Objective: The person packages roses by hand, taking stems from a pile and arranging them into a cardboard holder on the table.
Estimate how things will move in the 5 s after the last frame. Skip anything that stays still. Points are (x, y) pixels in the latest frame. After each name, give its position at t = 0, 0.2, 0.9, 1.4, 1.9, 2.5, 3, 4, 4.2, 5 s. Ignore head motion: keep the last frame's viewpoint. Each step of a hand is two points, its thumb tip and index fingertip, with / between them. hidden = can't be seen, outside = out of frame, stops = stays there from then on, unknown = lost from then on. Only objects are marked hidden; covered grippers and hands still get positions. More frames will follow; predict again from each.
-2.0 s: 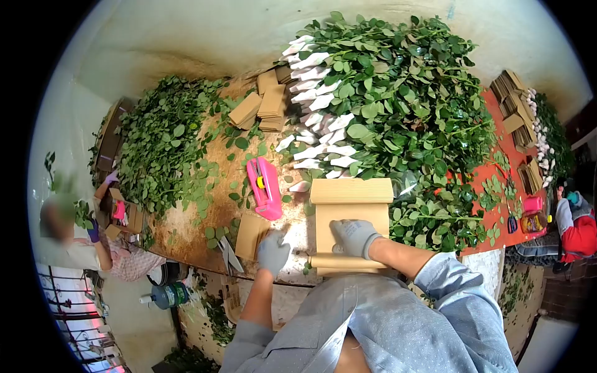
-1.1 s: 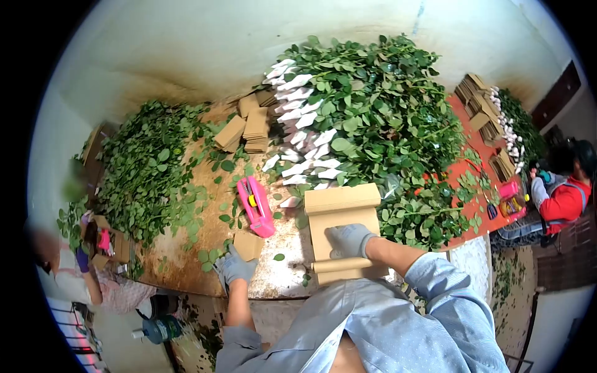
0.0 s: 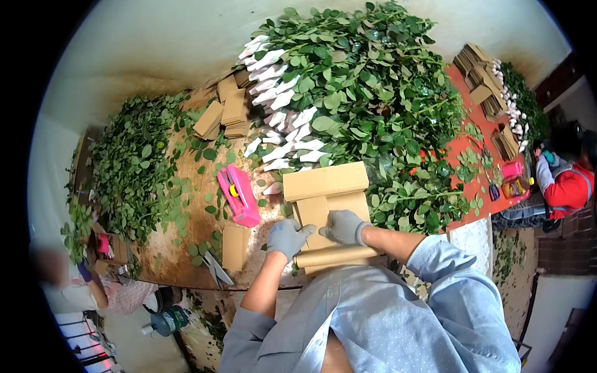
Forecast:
leafy rose stem: hidden hidden hidden hidden hidden hidden hidden (379, 157) (379, 160) (395, 108)
white mesh bud sleeve: hidden hidden hidden hidden hidden hidden hidden (328, 179) (328, 177) (338, 117)
left hand: (312, 231)/(299, 236) (315, 245)/(309, 239) (321, 260)/(321, 248) (319, 260)/(321, 251) (334, 264)/(329, 248) (324, 259)/(323, 251) stops
right hand: (321, 232)/(331, 227) (322, 233)/(332, 232) (327, 230)/(330, 229) (327, 229)/(331, 219) (322, 228)/(314, 216) (320, 226)/(311, 213) (360, 147)/(353, 142) (370, 156)/(364, 147) (372, 166)/(364, 154) (397, 110)/(391, 102)

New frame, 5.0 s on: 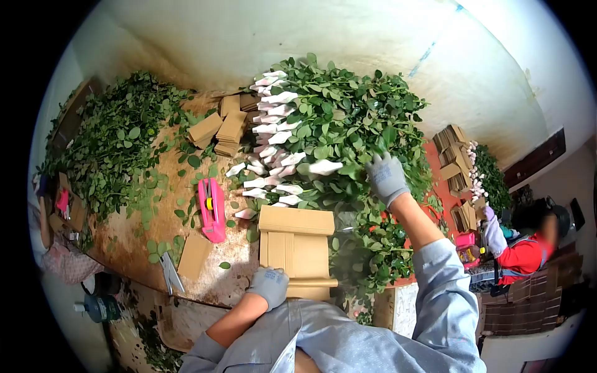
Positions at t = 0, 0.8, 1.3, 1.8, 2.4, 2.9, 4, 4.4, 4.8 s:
leafy rose stem: (373, 172) (323, 261) (318, 273) (315, 278) (317, 277) stops
white mesh bud sleeve: (325, 167) (277, 253) (274, 268) (276, 273) (276, 274) (216, 298) hidden hidden hidden
left hand: (282, 286)/(279, 281) (281, 292)/(282, 280) (281, 293)/(285, 280) (273, 276)/(268, 270) (262, 275)/(256, 274) (207, 303)/(203, 301) (284, 288)/(289, 276) stops
right hand: (375, 174)/(372, 166) (314, 269)/(315, 259) (286, 267)/(278, 260) (291, 273)/(285, 267) (295, 273)/(285, 267) (290, 272)/(281, 265) (289, 272)/(282, 265) (342, 194)/(339, 188) (357, 199)/(356, 193)

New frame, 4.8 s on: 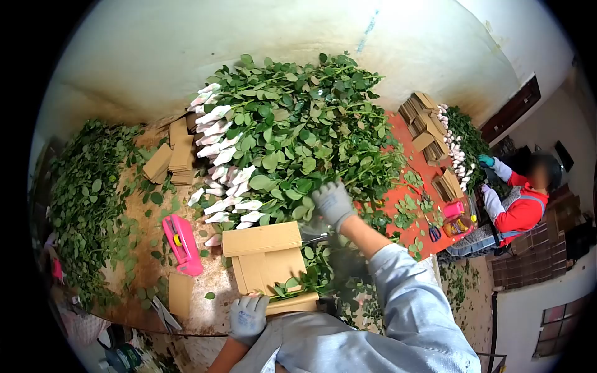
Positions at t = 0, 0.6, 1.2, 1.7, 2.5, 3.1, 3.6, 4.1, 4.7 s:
leafy rose stem: (315, 198) (322, 178) (310, 260) (297, 279) (296, 284) (295, 279) (291, 284) stops
leafy rose stem: hidden hidden hidden hidden hidden hidden (294, 184) (324, 153) (308, 266)
white mesh bud sleeve: (249, 205) (225, 215) (249, 263) (250, 286) (238, 285) (207, 281) stops
white mesh bud sleeve: hidden hidden hidden hidden hidden (244, 175) (244, 175) (268, 137) (248, 275)
left hand: (263, 310)/(266, 299) (263, 310)/(265, 300) (262, 309)/(265, 299) (264, 311)/(265, 298) (223, 288)/(220, 287) (259, 312)/(262, 296) stops
right hand: (321, 200)/(319, 194) (369, 170)/(353, 153) (324, 264)/(321, 256) (263, 286)/(258, 279) (267, 283)/(255, 275) (264, 288)/(255, 278) (285, 194)/(283, 188) (323, 155)/(313, 142) (300, 271)/(297, 261)

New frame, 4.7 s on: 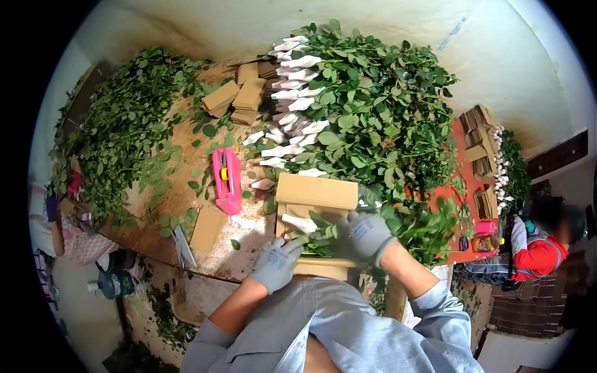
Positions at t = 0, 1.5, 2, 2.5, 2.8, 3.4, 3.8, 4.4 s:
leafy rose stem: (356, 231) (341, 237) (340, 238) (339, 239) (339, 236) (332, 238) stops
leafy rose stem: hidden hidden hidden hidden (358, 187) (361, 178) (387, 164) (349, 222)
white mesh bud sleeve: (299, 223) (289, 229) (262, 236) (237, 242) stops
white mesh bud sleeve: (312, 173) (312, 173) (312, 173) (312, 173) (312, 173) (312, 173) (302, 163) (299, 216)
left hand: (293, 265)/(300, 251) (275, 227)/(272, 225) (295, 268)/(303, 246) (292, 264)/(300, 244) stops
right hand: (349, 234)/(348, 223) (309, 231)/(302, 220) (304, 234)/(298, 223) (304, 234)/(296, 224) (304, 234)/(296, 224) (357, 175)/(355, 170) (388, 169)/(386, 152) (340, 225)/(340, 220)

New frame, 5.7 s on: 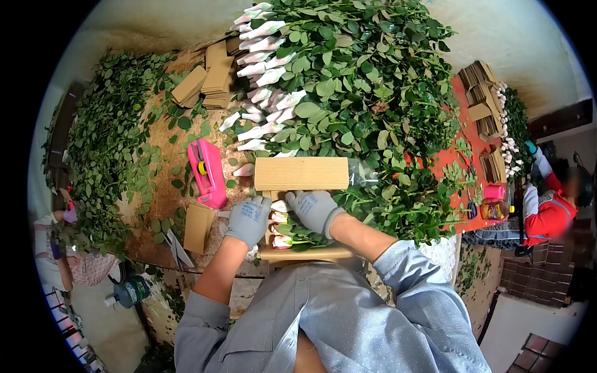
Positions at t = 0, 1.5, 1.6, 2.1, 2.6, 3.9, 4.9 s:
leafy rose stem: hidden hidden hidden hidden (366, 39) outside outside
white mesh bud sleeve: (279, 206) (256, 212) stops
left hand: (263, 216)/(265, 206) (283, 240)/(288, 224) stops
right hand: (298, 208)/(292, 198) (294, 214)/(286, 201) (294, 213)/(285, 200) (300, 180)/(293, 164) (332, 65)/(329, 49) outside (359, 62)/(358, 52)

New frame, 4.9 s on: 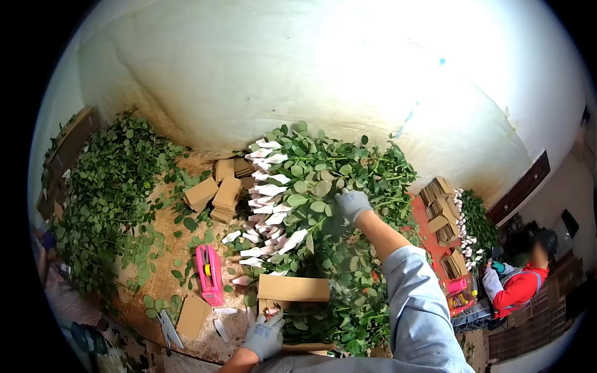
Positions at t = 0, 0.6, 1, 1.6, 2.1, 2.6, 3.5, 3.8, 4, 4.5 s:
leafy rose stem: (331, 163) (331, 163) (372, 195) (369, 191) (360, 197) hidden hidden hidden hidden hidden
leafy rose stem: (340, 205) (331, 250) (332, 269) (332, 269) (332, 269) (338, 263) (359, 236) (388, 181) (436, 165) (429, 178)
right hand: (340, 206)/(340, 197) (336, 252)/(333, 245) (347, 213)/(348, 203) (385, 194)/(384, 187) (375, 196)/(377, 185) (344, 261)/(339, 253) (371, 235)/(367, 229) (396, 188)/(392, 182) (432, 163)/(431, 152) (429, 188)/(422, 170)

